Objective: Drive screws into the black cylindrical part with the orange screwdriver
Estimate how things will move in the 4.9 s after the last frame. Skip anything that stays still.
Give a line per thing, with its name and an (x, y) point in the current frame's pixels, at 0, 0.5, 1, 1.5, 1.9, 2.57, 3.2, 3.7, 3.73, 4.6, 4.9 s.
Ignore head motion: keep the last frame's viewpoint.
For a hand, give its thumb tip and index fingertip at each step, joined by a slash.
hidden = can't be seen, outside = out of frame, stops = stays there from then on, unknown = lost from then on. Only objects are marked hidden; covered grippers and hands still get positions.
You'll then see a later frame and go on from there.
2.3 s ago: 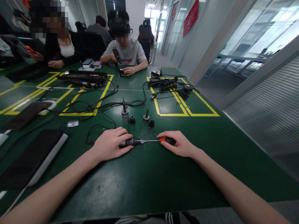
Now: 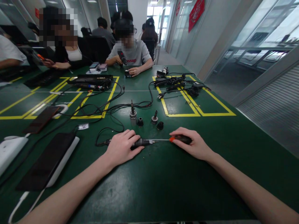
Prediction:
right hand: (173, 140)/(169, 136) (174, 143)/(170, 140) (175, 144)/(168, 139) (173, 146)/(168, 144) (174, 144)/(168, 142) (173, 144)/(168, 142) (174, 139)/(169, 140) (174, 140)/(171, 135) (174, 139)/(171, 135) (175, 133)/(170, 133) (175, 134)/(171, 132)

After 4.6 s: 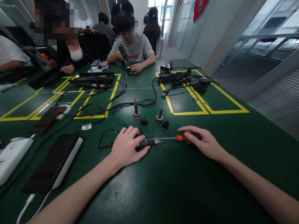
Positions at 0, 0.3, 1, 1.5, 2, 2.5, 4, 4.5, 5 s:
right hand: (182, 133)/(176, 133) (181, 134)/(176, 132) (180, 139)/(177, 139) (181, 136)/(177, 133) (180, 137)/(177, 138) (181, 138)/(177, 137) (182, 140)/(173, 138) (180, 145)/(173, 141) (180, 144)/(173, 141)

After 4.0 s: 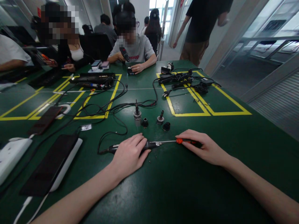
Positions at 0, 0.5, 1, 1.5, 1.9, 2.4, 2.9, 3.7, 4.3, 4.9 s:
left hand: (148, 149)/(147, 143) (147, 148)/(147, 142) (147, 147)/(147, 142) (147, 147)/(147, 143) (147, 148)/(149, 142) (147, 148)/(149, 140) (147, 149)/(148, 140) (147, 149)/(148, 141) (146, 149)/(147, 141) (145, 149)/(140, 144)
right hand: (183, 142)/(174, 139) (181, 147)/(174, 143) (182, 146)/(174, 143) (180, 147)/(174, 146) (182, 145)/(174, 144) (181, 146)/(175, 143) (181, 146)/(174, 144) (181, 147)/(175, 143) (181, 146)/(174, 143) (180, 146)/(172, 142)

